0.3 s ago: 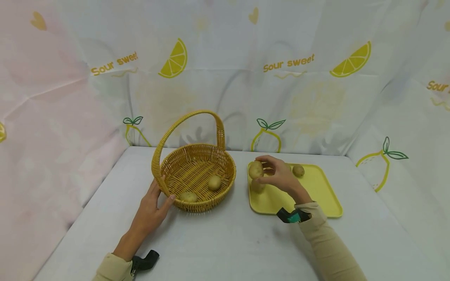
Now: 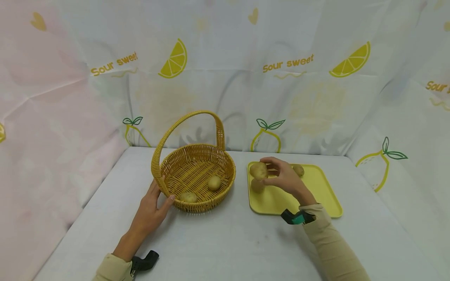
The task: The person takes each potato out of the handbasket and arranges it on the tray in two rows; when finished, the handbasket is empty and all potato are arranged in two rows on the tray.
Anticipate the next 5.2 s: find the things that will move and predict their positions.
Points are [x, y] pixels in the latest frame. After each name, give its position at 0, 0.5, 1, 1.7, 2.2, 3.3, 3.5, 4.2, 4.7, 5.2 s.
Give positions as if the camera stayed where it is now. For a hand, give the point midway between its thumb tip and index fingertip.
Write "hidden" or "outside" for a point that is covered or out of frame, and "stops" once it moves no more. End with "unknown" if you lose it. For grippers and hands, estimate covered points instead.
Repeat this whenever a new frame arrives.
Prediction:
yellow-brown potato: [259, 171] [268, 172] [273, 176] [274, 182] stops
right hand: [257, 172] [264, 173] [269, 177] [270, 181] [269, 184] [270, 183] [266, 176] [237, 166] [221, 168] [210, 169]

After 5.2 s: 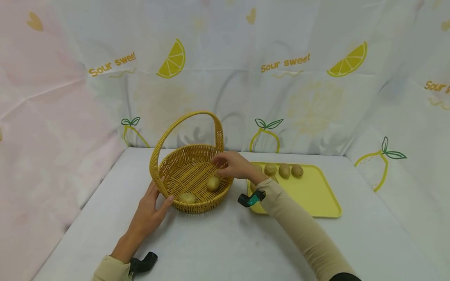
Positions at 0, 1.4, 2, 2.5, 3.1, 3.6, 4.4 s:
yellow-brown potato: [213, 183] [207, 180] [205, 175] [209, 171] [214, 170] [219, 171] [226, 173]
right hand: [209, 169] [200, 183] [199, 177] [204, 173] [208, 172] [213, 173] [221, 175]

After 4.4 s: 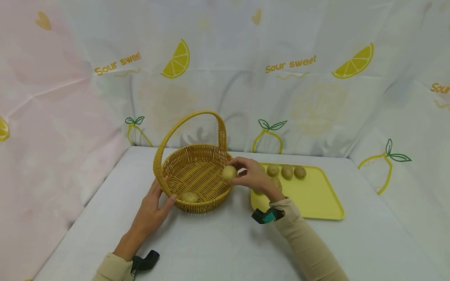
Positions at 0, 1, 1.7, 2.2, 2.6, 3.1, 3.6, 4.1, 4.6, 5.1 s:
yellow-brown potato: [229, 173] [246, 175] [256, 176] [263, 178] [269, 179] [274, 178] [280, 181] [286, 183] [289, 187] [291, 188]
right hand: [224, 175] [240, 176] [251, 178] [258, 178] [265, 179] [269, 179] [276, 181] [282, 182] [286, 186] [286, 188]

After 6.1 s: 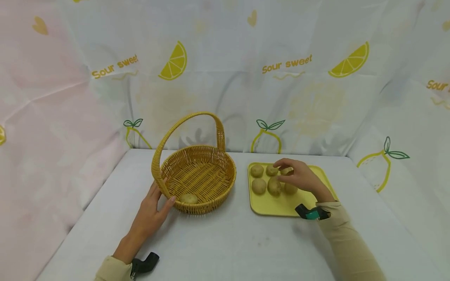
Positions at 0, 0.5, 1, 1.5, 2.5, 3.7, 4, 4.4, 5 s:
yellow-brown potato: [188, 198] [188, 198] [188, 198] [188, 198] [188, 198] [188, 187] [190, 184] [195, 180] [200, 178]
right hand: [271, 173] [234, 167] [209, 168] [190, 181] [180, 202] [183, 189] [185, 186] [189, 182] [194, 179]

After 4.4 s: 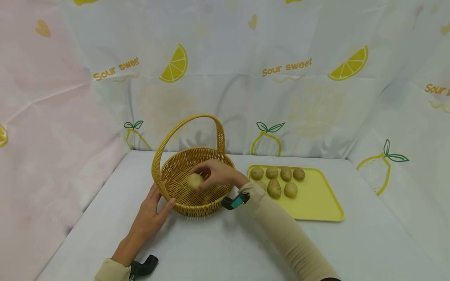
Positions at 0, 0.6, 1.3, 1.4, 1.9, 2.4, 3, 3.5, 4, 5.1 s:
yellow-brown potato: [195, 182] [200, 180] [208, 179] [209, 179] [215, 179] [224, 177] [233, 177] [240, 177] [247, 177] [263, 176]
right hand: [189, 184] [194, 181] [202, 180] [203, 180] [210, 180] [219, 178] [228, 178] [235, 179] [242, 178] [258, 178]

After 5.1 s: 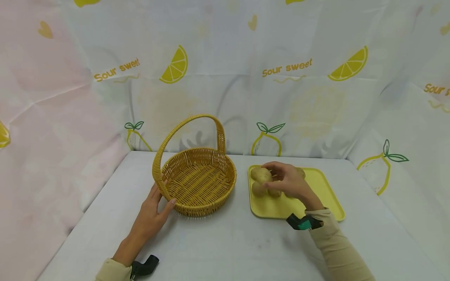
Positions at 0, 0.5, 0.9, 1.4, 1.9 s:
yellow-brown potato: [263, 176] [272, 176] [282, 177] [294, 178] [304, 179]
right hand: [259, 178] [268, 177] [278, 177] [290, 177] [300, 179]

